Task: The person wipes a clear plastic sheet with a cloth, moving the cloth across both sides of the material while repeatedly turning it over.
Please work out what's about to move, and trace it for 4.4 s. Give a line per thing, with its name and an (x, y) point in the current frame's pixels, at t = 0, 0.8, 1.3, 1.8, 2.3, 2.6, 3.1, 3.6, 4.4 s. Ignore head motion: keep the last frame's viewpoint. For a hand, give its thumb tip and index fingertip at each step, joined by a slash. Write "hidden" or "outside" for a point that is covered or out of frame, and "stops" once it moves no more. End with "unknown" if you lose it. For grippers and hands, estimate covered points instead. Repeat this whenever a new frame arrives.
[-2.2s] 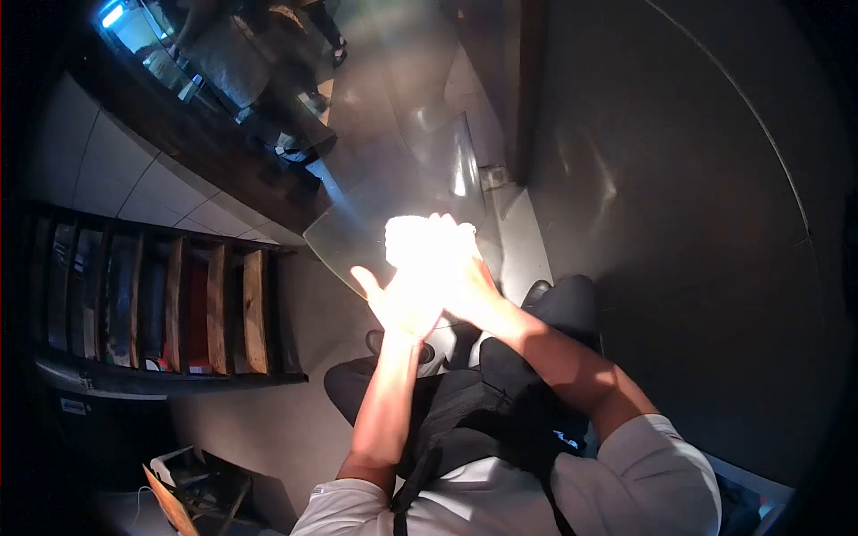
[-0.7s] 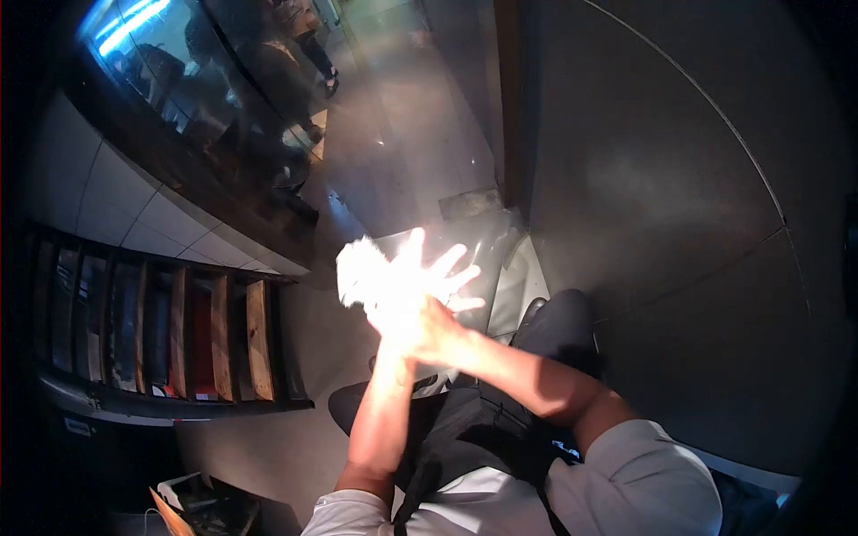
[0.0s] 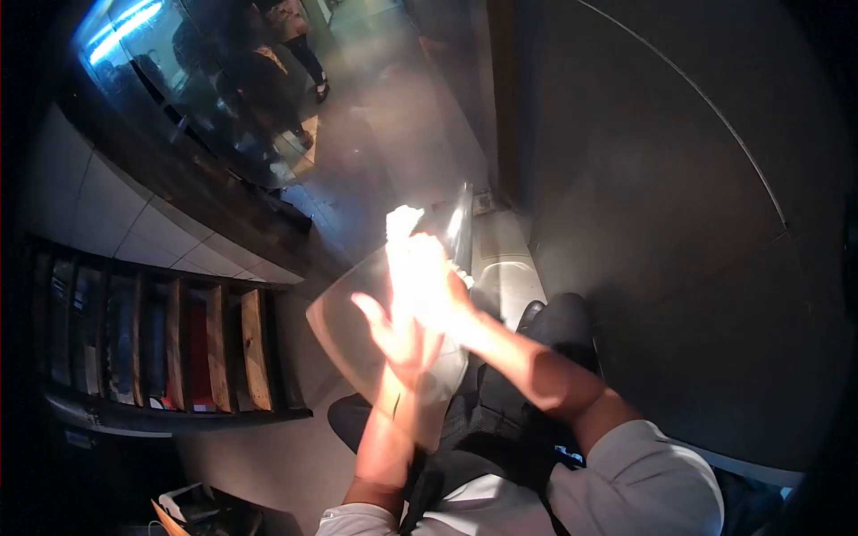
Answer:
pale green cloth: (413, 239) (390, 235) (356, 273) (369, 242) (353, 282) (415, 232) (392, 229) (353, 255) (359, 330)
clear plastic sheet: (402, 201) (380, 215) (389, 230) (375, 219) (389, 213) (375, 228) (388, 215) (393, 224) (368, 219)
left hand: (354, 295)/(406, 241) (331, 302)/(384, 244) (346, 296)/(414, 252) (315, 283)/(368, 234) (316, 291)/(380, 238) (298, 316)/(360, 245) (329, 292)/(392, 236) (334, 286)/(406, 234) (316, 292)/(368, 239)
right hand: (398, 286)/(397, 274) (382, 267)/(388, 228) (360, 303)/(367, 270) (374, 277)/(377, 245) (359, 331)/(350, 303) (409, 260)/(402, 237) (381, 269)/(372, 239) (358, 296)/(366, 262) (378, 342)/(366, 320)

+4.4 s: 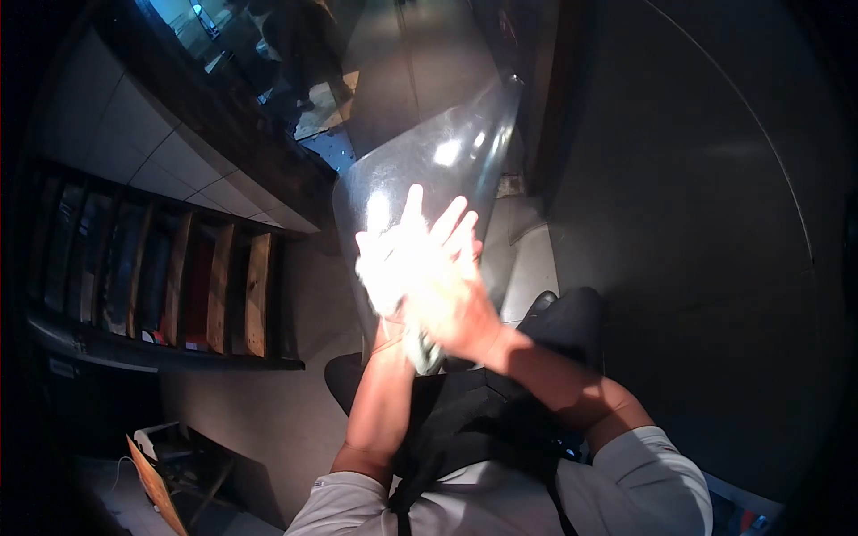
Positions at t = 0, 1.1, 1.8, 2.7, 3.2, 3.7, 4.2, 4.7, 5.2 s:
pale green cloth: (391, 281) (394, 290) (463, 187) (420, 188) (453, 116) (528, 105) (443, 61) (401, 98) (588, 29)
clear plastic sheet: (422, 167) (448, 150) (449, 140) (432, 120) (428, 110) (417, 87) (414, 85) (429, 42) (421, 28)
left hand: (351, 234)/(415, 190) (343, 243)/(397, 182) (350, 233)/(431, 181) (352, 215)/(417, 162) (328, 221)/(428, 156) (270, 218)/(336, 134) (310, 202)/(381, 122) (309, 198)/(383, 130) (320, 255)/(435, 201)
right hand: (409, 297)/(401, 272) (405, 315)/(401, 275) (444, 228)/(447, 196) (413, 246)/(415, 216) (443, 171)/(443, 138) (497, 142)/(494, 120) (440, 98)/(444, 62) (392, 164)/(376, 125) (643, 18)/outside

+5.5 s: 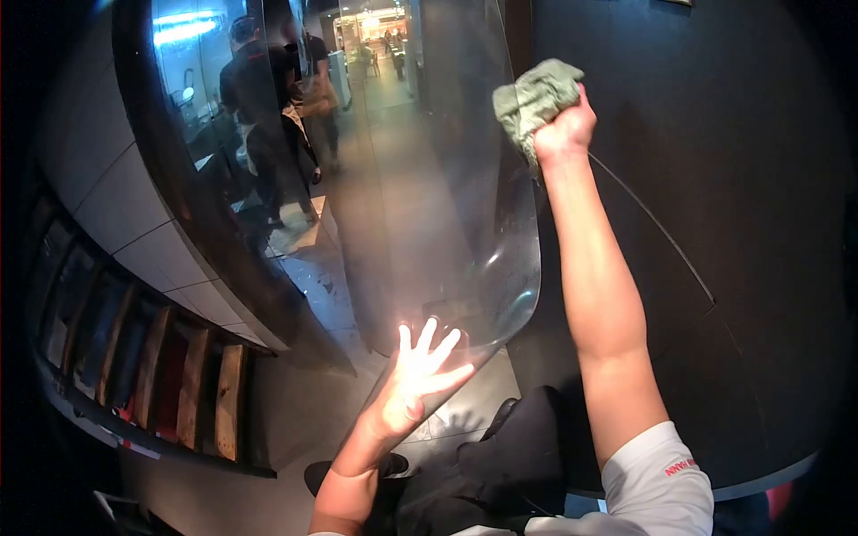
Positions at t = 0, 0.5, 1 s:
pale green cloth: (536, 102) (482, 188) (471, 294)
clear plastic sheet: (432, 188) (425, 225) (420, 217)
left hand: (419, 401)/(472, 360) (445, 377)/(460, 356) (421, 336)/(417, 316)
right hand: (583, 84)/(554, 63) (486, 151)/(475, 153) (468, 273)/(464, 278)

